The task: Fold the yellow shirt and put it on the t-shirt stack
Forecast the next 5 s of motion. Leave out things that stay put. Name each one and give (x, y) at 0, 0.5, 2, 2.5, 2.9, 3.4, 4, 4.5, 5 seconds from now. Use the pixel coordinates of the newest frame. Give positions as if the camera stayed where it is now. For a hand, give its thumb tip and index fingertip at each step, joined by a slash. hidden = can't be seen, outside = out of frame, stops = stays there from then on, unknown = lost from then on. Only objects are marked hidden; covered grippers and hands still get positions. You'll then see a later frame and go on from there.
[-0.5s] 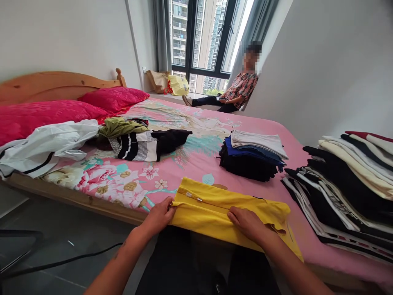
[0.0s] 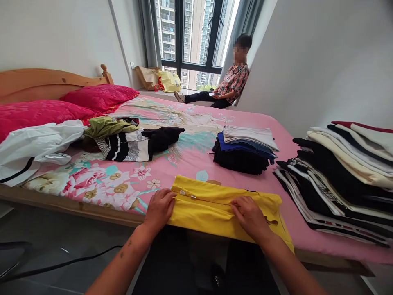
yellow shirt: (223, 211) (221, 209) (217, 204) (217, 205) (218, 206) stops
left hand: (172, 199)/(176, 195) (183, 190)/(180, 191) (237, 215)/(241, 203) (205, 196)/(202, 185) (176, 185)/(172, 173) (175, 186)/(181, 187) (196, 198)/(196, 184) (199, 197)/(197, 184) (252, 211)/(258, 196)
right hand: (233, 205)/(231, 206) (217, 197)/(213, 198) (234, 193)/(228, 192) (237, 200)/(230, 194) (238, 200)/(231, 196) (243, 202)/(235, 199) (295, 176)/(302, 168) (280, 217)/(275, 205) (278, 210)/(276, 210)

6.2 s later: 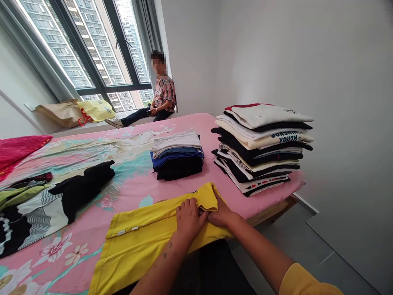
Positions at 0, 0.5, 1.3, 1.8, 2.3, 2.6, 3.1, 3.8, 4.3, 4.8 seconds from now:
yellow shirt: (161, 236) (161, 237) (162, 234) (164, 234) (164, 233) (164, 232) (164, 232) (165, 231) (166, 232) (169, 233)
left hand: (204, 212)/(197, 203) (193, 211)/(197, 208) (193, 213)/(193, 198) (194, 215)/(198, 200) unknown
right hand: (201, 209)/(195, 198) (202, 209)/(202, 192) (197, 210)/(193, 212) (201, 205)/(197, 190) (209, 201)/(197, 194) (207, 198)/(201, 187) (213, 186)/(212, 179) (213, 181)/(209, 178) (213, 181)/(210, 181) (212, 182)/(208, 178)

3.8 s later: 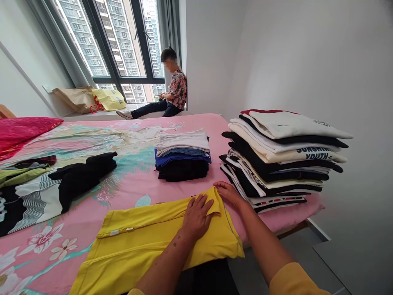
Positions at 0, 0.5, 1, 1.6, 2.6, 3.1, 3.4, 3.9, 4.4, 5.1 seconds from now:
left hand: (211, 213)/(214, 201) (213, 214)/(215, 203) (182, 202)/(187, 197) (187, 209)/(192, 199) (187, 210)/(189, 199) (188, 206)/(190, 197) (199, 224)/(203, 214) (204, 222)/(208, 211) (201, 221)/(198, 204) (226, 240)/(222, 214)
right hand: (218, 190)/(214, 185) (217, 189)/(214, 189) (217, 190)/(213, 185) (223, 191)/(220, 190) (217, 202)/(212, 196) (231, 213)/(228, 213) (248, 230)/(244, 228) (226, 215)/(221, 208) (215, 199)/(215, 202) (212, 197)/(212, 199)

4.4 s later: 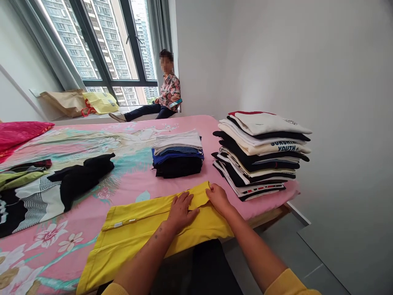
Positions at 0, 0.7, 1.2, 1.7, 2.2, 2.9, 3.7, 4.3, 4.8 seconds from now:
yellow shirt: (157, 229) (158, 231) (160, 231) (156, 232) (163, 230) (161, 231) (164, 230) (157, 234) (166, 233)
left hand: (196, 209)/(193, 195) (218, 222)/(214, 202) (203, 210)/(198, 196) (203, 210)/(198, 195) (181, 217)/(174, 207) (177, 236)/(179, 218) (125, 229)/(119, 221) (106, 229)/(115, 225) (105, 222)/(112, 212)
right hand: (208, 190)/(208, 193) (205, 188)/(205, 190) (207, 195)/(209, 197) (196, 192)/(194, 186) (196, 202)/(196, 190) (187, 203)/(187, 201) (184, 208)/(185, 205) (177, 204)/(173, 203) (151, 225)/(152, 210)

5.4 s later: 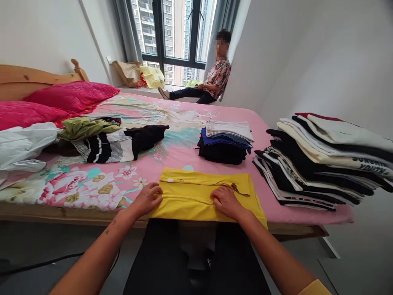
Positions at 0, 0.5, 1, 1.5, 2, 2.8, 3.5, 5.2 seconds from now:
yellow shirt: (205, 197) (205, 196) (208, 197) (208, 196) (209, 196) (211, 198) (210, 198) (177, 193)
left hand: (161, 197)/(162, 194) (160, 198)/(164, 192) (160, 198)/(163, 196) (160, 197)/(163, 194) (160, 195)/(158, 189) (143, 208)/(149, 200) (149, 200)/(149, 188) unknown
right hand: (216, 198)/(212, 198) (226, 202)/(225, 200) (225, 201)/(223, 200) (226, 203)/(223, 200) (215, 205)/(210, 195) (161, 193)/(162, 182) (167, 189)/(165, 180) (199, 181)/(200, 170)

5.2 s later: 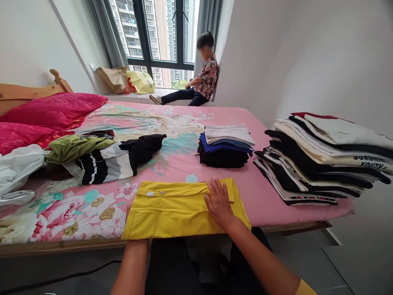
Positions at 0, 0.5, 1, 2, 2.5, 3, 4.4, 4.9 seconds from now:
yellow shirt: (186, 210) (187, 209) (190, 211) (193, 216) (193, 215) (192, 216) (219, 207) (219, 207)
right hand: (207, 193)/(207, 181) (205, 201)/(206, 190) (201, 204)/(205, 190) (140, 212)/(139, 210) (141, 196)/(141, 196) (139, 199)/(139, 198) (245, 196)/(232, 187) (249, 195)/(233, 188)

